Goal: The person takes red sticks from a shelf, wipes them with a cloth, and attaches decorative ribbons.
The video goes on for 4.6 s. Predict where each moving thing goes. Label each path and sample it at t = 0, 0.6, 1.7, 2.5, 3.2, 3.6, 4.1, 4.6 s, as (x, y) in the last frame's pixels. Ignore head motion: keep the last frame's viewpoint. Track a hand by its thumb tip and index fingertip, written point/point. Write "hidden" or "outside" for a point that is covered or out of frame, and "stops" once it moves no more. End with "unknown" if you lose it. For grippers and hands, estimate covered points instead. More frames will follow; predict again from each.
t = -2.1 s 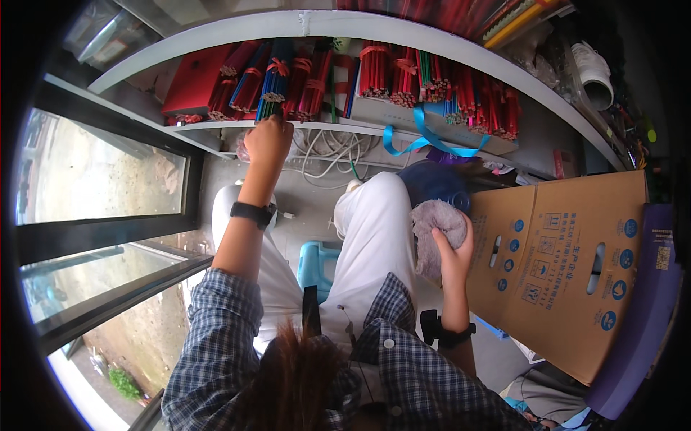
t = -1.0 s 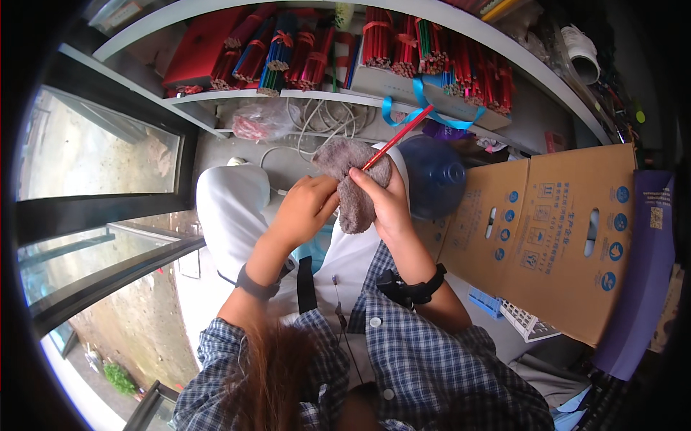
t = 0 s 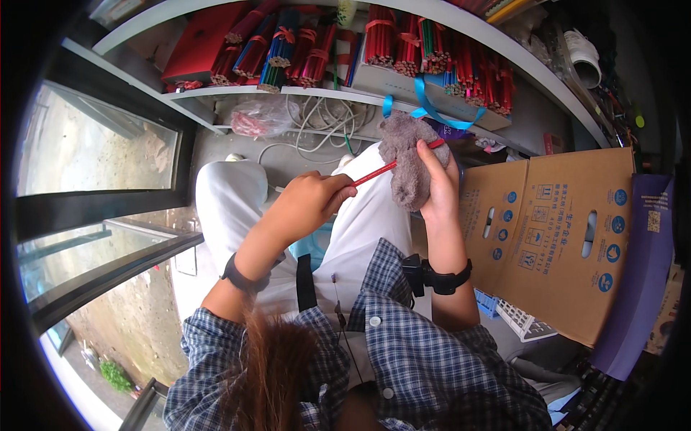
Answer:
gray-purple cloth: (408, 159) (390, 154) (368, 178) (373, 164) (443, 159) (363, 184) (450, 163) (377, 205)
red stick: (389, 167) (357, 132) (392, 144) (363, 177) (367, 146) (407, 163) (382, 167) (387, 146)
left hand: (353, 193)/(343, 189) (323, 171)/(334, 193) (355, 191)/(350, 210) (343, 191)/(339, 182) (320, 173)/(326, 189) (348, 202)/(338, 210) (339, 189)/(328, 210) (347, 178)/(347, 202)
right hand: (423, 142)/(424, 131) (412, 151)/(406, 133) (372, 167)/(376, 148) (394, 173)/(379, 149) (438, 161)/(458, 143) (374, 199)/(366, 178) (447, 169)/(462, 146) (382, 210)/(376, 176)

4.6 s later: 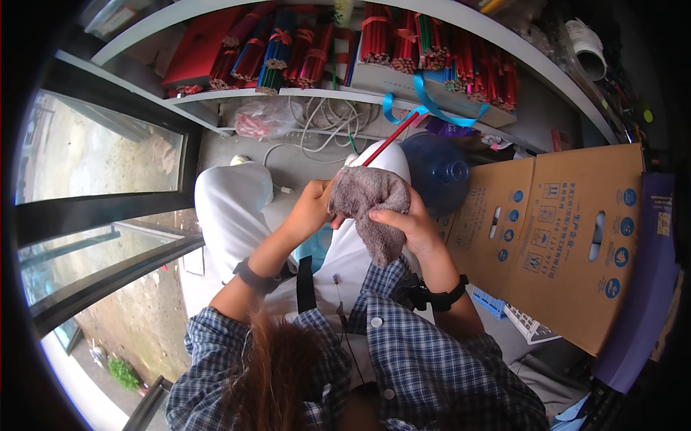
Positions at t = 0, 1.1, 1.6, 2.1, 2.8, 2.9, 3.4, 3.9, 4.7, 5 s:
gray-purple cloth: (373, 207) (473, 94) (468, 85) (454, 173) (449, 217) (446, 215) (445, 203) (362, 161) (475, 147) (388, 169)
red stick: hidden hidden hidden hidden hidden hidden hidden (390, 132) (378, 155) (397, 150)
left hand: (342, 180)/(343, 204) (332, 178)/(342, 180) (331, 179)/(339, 179) (316, 143)/(313, 126) (285, 78)/(284, 82) (284, 76)/(283, 80) (279, 84)/(272, 94) (350, 178)/(342, 181) (334, 195)/(325, 202) (351, 190)/(341, 193)
right hand: (376, 212)/(371, 177) (463, 78)/(460, 72) (460, 72)/(464, 66) (458, 163)/(468, 143) (454, 210)/(465, 193) (450, 209)/(462, 191) (455, 196)/(461, 182) (384, 159)/(375, 143) (491, 144)/(481, 127) (405, 171)/(404, 145)

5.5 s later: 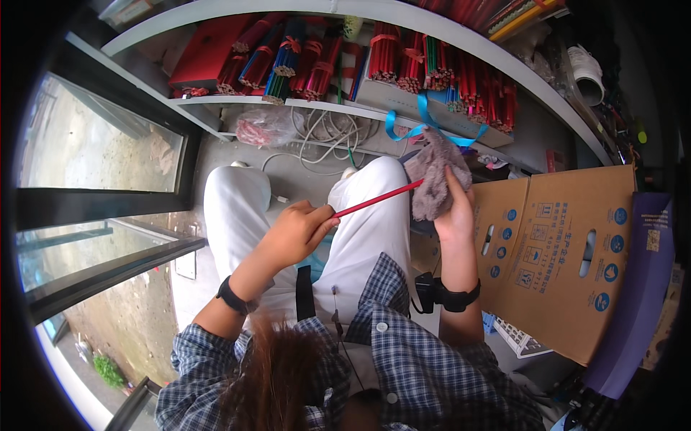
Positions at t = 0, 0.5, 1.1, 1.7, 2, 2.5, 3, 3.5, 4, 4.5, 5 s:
gray-purple cloth: (434, 172) (380, 186) (448, 166) (390, 179) (365, 184) (455, 167) (375, 195) (472, 186) (374, 240) (396, 221) (478, 139)
red stick: (378, 198) (393, 161) (386, 181) (416, 175) (347, 195) (355, 168) (400, 183) (350, 156) (342, 142) (398, 130) hidden
left hand: (335, 220)/(326, 221) (345, 201)/(344, 199) (339, 203)/(338, 198) (348, 204)/(352, 183) (356, 209)/(351, 188) (309, 179)/(315, 187) (349, 191)/(345, 216) (312, 173)/(318, 193) (365, 190)/(372, 181) (358, 187)/(365, 172) (301, 162)/(314, 148)
right hand: (452, 169)/(449, 154) (387, 192)/(396, 161) (464, 161)/(457, 146) (389, 187)/(407, 155) (383, 201)/(371, 172) (456, 180)/(466, 153) (382, 196)/(383, 168) (484, 188)/(481, 173) (386, 236)/(381, 204) (408, 211)/(412, 192) (489, 118)/(491, 109)

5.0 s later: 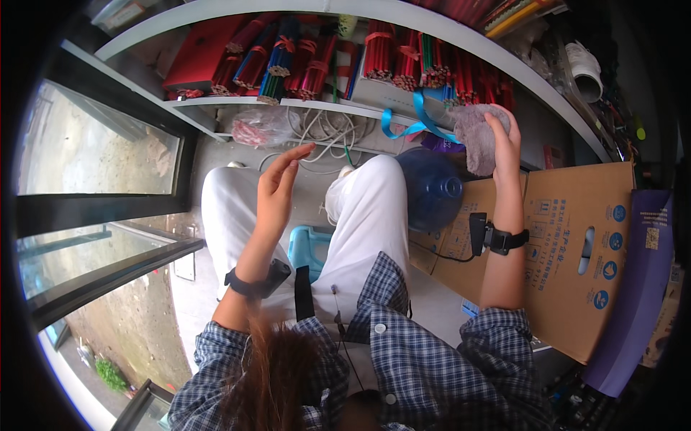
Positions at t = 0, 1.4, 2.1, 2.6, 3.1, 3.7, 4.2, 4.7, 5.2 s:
gray-purple cloth: (476, 136) (425, 235) (428, 207) (368, 186) (412, 180) (434, 184) (387, 192) (459, 171) (395, 192)
red stick: hidden hidden (275, 97) (406, 160) (403, 184) (386, 156) (413, 176) (388, 162) (417, 171)
left hand: (297, 162)/(310, 148) (291, 89)/(295, 85) (259, 128)/(257, 132) (353, 202)/(352, 196) (357, 208)/(349, 204) (335, 194)/(330, 210) (358, 209)/(345, 223) (343, 194)/(339, 225) (360, 203)/(358, 188)
right hand: (487, 115)/(489, 106) (433, 226)/(443, 208) (451, 202)/(447, 188) (378, 188)/(378, 163) (425, 172)/(422, 157) (469, 179)/(443, 161) (399, 184)/(400, 161) (479, 170)/(470, 153) (391, 192)/(405, 162)

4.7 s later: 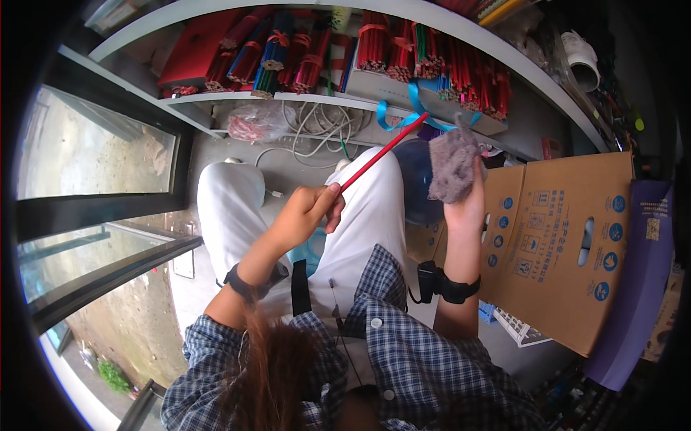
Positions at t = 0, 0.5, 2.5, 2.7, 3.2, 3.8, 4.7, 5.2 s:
gray-purple cloth: (453, 162) (388, 183) (387, 182) (456, 160) (389, 185) (421, 174) (423, 194) (482, 126)
red stick: (381, 153) (410, 162) (386, 181) (374, 180) (353, 142) (352, 143) (429, 106) hidden
left hand: (336, 187)/(333, 218) (353, 195)/(351, 180) (345, 203)/(334, 229) (330, 200)/(324, 225) (324, 179)/(333, 197) (338, 189)/(335, 209) (349, 173)/(357, 166) (326, 174)/(332, 168)
right hand: (474, 161)/(464, 143) (385, 183)/(398, 153) (399, 172)/(395, 154) (477, 155)/(468, 140) (401, 183)/(397, 163) (432, 163)/(425, 150) (425, 183)/(433, 162) (486, 103)/(488, 99)

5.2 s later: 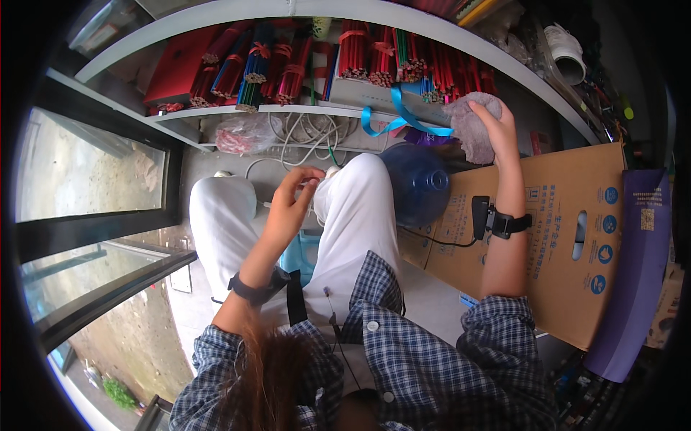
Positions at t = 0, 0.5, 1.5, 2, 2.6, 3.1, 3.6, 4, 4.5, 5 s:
gray-purple cloth: (471, 126) (466, 129) (422, 227) (419, 225) (419, 220) (386, 155) (389, 166) (431, 165) (368, 183) (372, 181)
red stick: hidden hidden hidden hidden (270, 89) (405, 132) (393, 159) (384, 179) (400, 160) (357, 187)
left hand: (315, 184)/(321, 177) (319, 188)/(325, 182) (271, 98)/(266, 91) (266, 91)/(264, 92) (262, 110)/(252, 123) (358, 158)/(350, 155) (370, 185)/(364, 177) (342, 197)/(334, 191) (349, 210)/(344, 205) (330, 178)/(329, 159)
right hand: (474, 103)/(476, 99) (466, 109)/(472, 102) (427, 218)/(437, 203) (422, 217)/(434, 201) (431, 203)/(443, 195) (412, 151)/(399, 137) (406, 155)/(399, 144) (454, 157)/(444, 141) (386, 178)/(385, 162) (386, 197)/(377, 171)

